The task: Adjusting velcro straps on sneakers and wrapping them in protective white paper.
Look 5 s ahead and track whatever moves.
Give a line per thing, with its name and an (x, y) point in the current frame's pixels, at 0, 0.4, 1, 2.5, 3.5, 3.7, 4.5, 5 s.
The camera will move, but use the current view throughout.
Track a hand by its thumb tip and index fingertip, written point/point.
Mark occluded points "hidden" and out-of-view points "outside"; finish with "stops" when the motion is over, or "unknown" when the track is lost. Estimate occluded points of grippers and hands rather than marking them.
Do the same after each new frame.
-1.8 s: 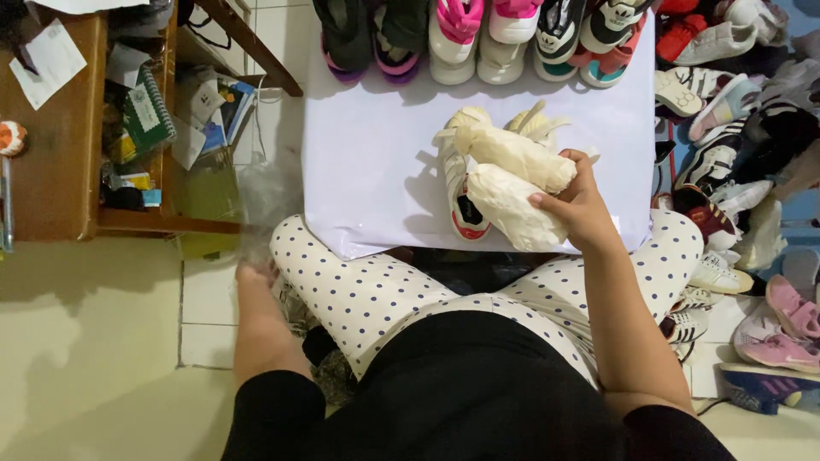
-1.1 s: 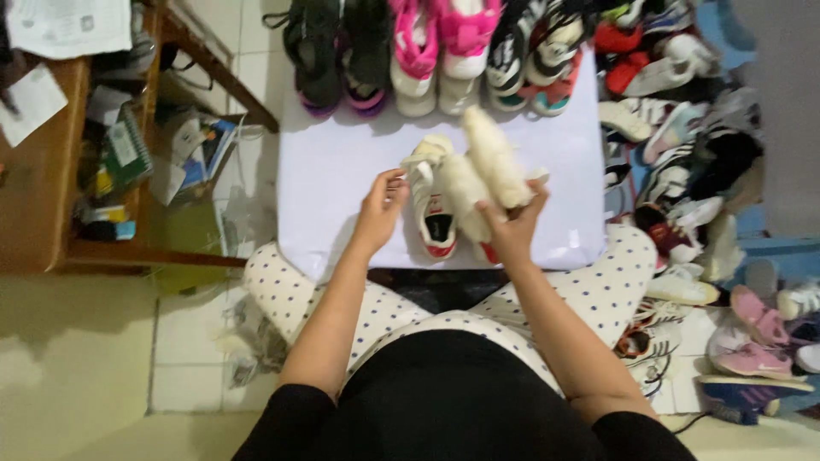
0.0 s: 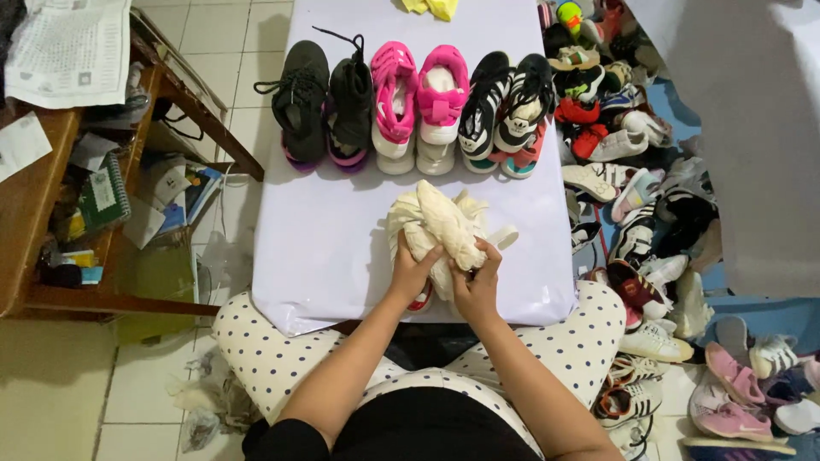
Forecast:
white velcro sneaker with red heel (right foot): (471, 220) (471, 220) (471, 220) (471, 220) (471, 220) (472, 249) stops
long crumpled white paper wad: (448, 224) (448, 223) (470, 224) (536, 241) (532, 281) (514, 284) (473, 272) (473, 273)
wide crumpled white paper wad: (429, 254) (429, 253) (436, 261) (369, 244) (361, 256) stops
left hand: (445, 245)/(417, 223) (445, 243)/(420, 222) (445, 244)/(416, 225) (382, 250)/(352, 230) (458, 266)/(464, 246) (471, 249)/(463, 241) (465, 257)/(463, 237) (463, 259)/(462, 241)
right hand: (454, 260)/(481, 246) (454, 256)/(481, 242) (471, 258)/(502, 242) (528, 266)/(558, 255) (533, 302)/(551, 271) (520, 306)/(533, 279) (470, 300)/(483, 263) (474, 319)/(474, 284)

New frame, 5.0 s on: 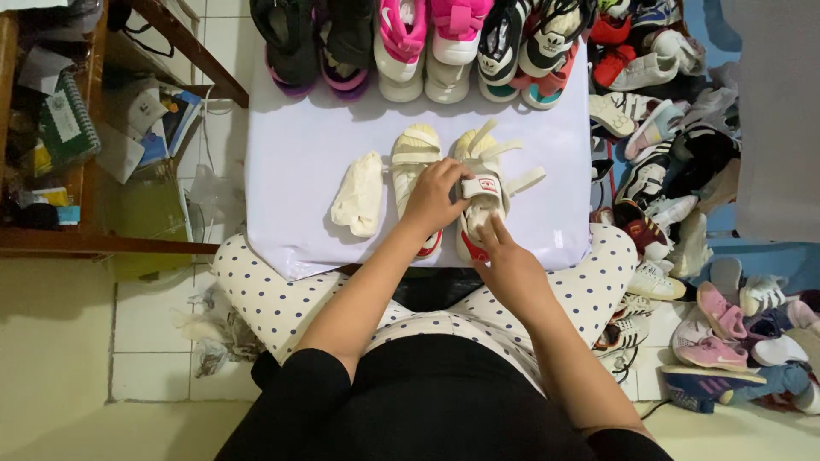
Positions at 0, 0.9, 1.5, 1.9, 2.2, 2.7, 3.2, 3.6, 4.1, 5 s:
left hand: (470, 201)/(470, 181) (462, 201)/(468, 182) (462, 203)/(469, 183) (461, 202)/(468, 181) (460, 200)/(467, 183) (478, 212)/(473, 180) (466, 211)/(472, 180) (462, 207)/(474, 181) (463, 207)/(472, 189) (478, 217)/(492, 195)
right hand: (480, 266)/(480, 229) (464, 271)/(480, 221) (464, 265)/(481, 216) (456, 255)/(478, 220) (462, 261)/(478, 219) (461, 262)/(480, 217) (463, 263)/(478, 216) (471, 251)/(479, 223) (466, 264)/(482, 220) (465, 264)/(480, 221)

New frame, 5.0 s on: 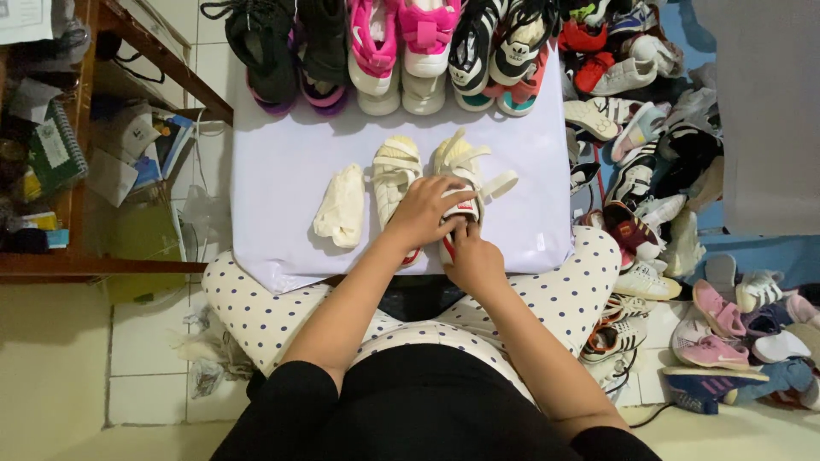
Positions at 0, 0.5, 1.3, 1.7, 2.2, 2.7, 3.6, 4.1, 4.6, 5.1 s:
white velcro sneaker with red heel (right foot): (460, 196) (459, 192) (457, 198) (461, 200) (457, 210) (447, 209) (499, 169) stops
wide crumpled white paper wad: (340, 207) (340, 207) (340, 207) (340, 207) (340, 207) (340, 207) (351, 203) (350, 207) (386, 187) (470, 227)
left hand: (460, 220)/(472, 198) (480, 228)/(474, 201) (468, 212)/(470, 195) (474, 215)/(471, 192) (470, 217)/(466, 195) (459, 220)/(460, 195) (359, 209)/(323, 166) (359, 211)/(331, 173) (390, 195)/(359, 143) (465, 242)/(462, 185)
right hand: (452, 268)/(464, 224) (451, 265)/(466, 229) (451, 267)/(465, 223) (451, 265)/(463, 222) (445, 268)/(459, 220) (452, 275)/(468, 239) (493, 238)/(531, 207) (489, 240)/(556, 212) (527, 203)/(525, 181) (481, 242)/(483, 208)

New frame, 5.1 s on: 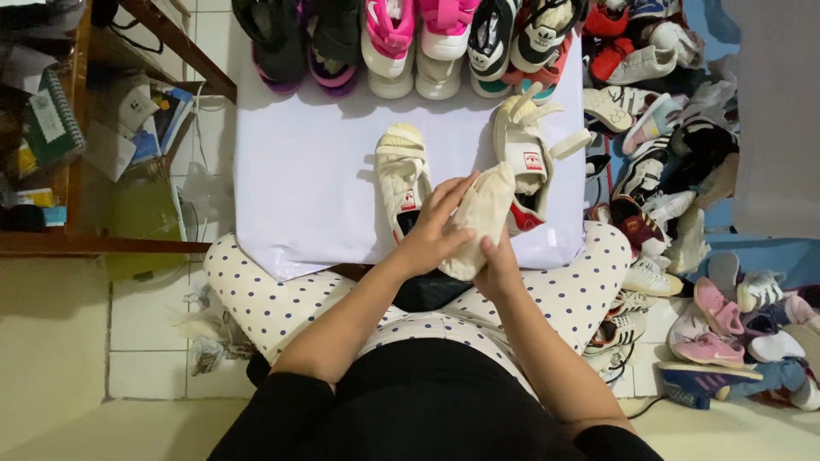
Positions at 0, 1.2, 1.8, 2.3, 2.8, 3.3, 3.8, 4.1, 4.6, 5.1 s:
wide crumpled white paper wad: (478, 220) (445, 219) (461, 242) (456, 240) (484, 225) (484, 224) (480, 223) stops
left hand: (474, 235)/(473, 176) (438, 210)/(440, 185) (453, 240)/(456, 213) (448, 243)/(443, 211) (405, 228)/(393, 177) (403, 222)/(404, 179) (402, 217)/(405, 182) (404, 214)/(406, 182) (411, 210)/(401, 183) (390, 182)/(355, 170)
right hand: (488, 236)/(490, 201) (473, 237)/(484, 194) (496, 235)/(443, 220) (491, 245)/(447, 236) (509, 239)/(482, 214) (502, 236)/(486, 208) (498, 236)/(483, 206) stops

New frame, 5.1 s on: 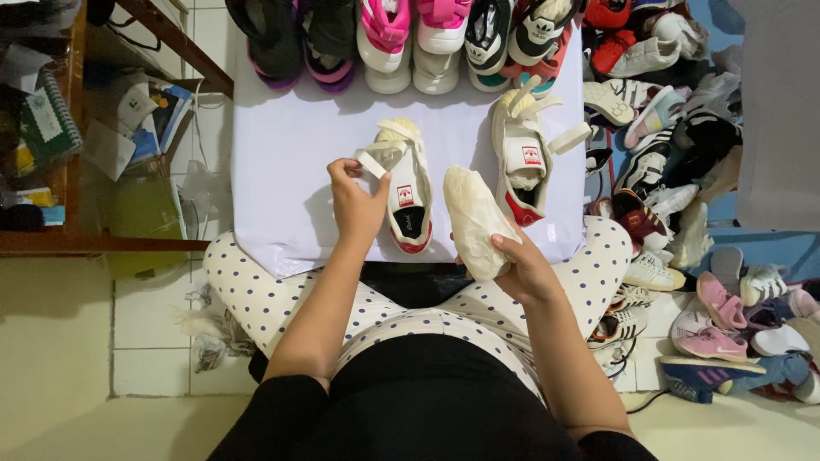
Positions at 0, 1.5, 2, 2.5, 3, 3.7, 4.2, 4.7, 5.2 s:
white velcro sneaker with red heel (left foot): (405, 186) (405, 188) (405, 188) (405, 187) (403, 185) (432, 203) stops
wide crumpled white paper wad: (477, 223) (474, 226) (472, 224) (473, 223) (463, 227) (482, 227) (457, 223) (452, 215) (452, 216)
left hand: (388, 177)/(353, 165) (401, 214)/(405, 172) (402, 209)/(406, 173) (404, 187)/(406, 172) (389, 161)/(391, 160) (413, 187)/(410, 182) (430, 197)/(424, 190) (421, 193)/(413, 190) (390, 180)/(389, 173)
right hand: (494, 235)/(483, 202) (492, 235)/(480, 204) (491, 236)/(480, 206) (489, 237)/(481, 206) (470, 245)/(476, 206) (482, 261)/(492, 221) (464, 255)/(464, 217) (446, 239)/(442, 204) (445, 238)/(446, 206)

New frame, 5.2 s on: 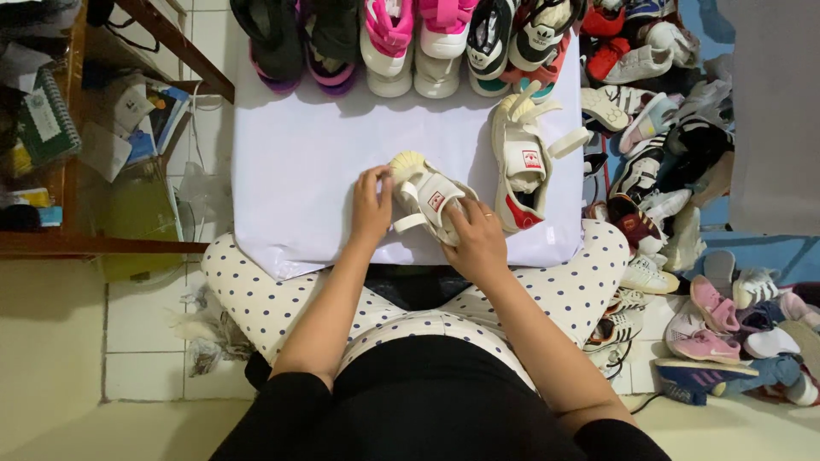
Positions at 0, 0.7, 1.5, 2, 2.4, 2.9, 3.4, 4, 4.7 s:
right hand: (445, 238)/(446, 207) (445, 237)/(447, 207) (455, 255)/(459, 211) (476, 277)/(480, 232) (471, 273)/(477, 237) (468, 285)/(472, 243) (460, 276)/(469, 241) (464, 266)/(469, 241) (468, 222)/(479, 206)

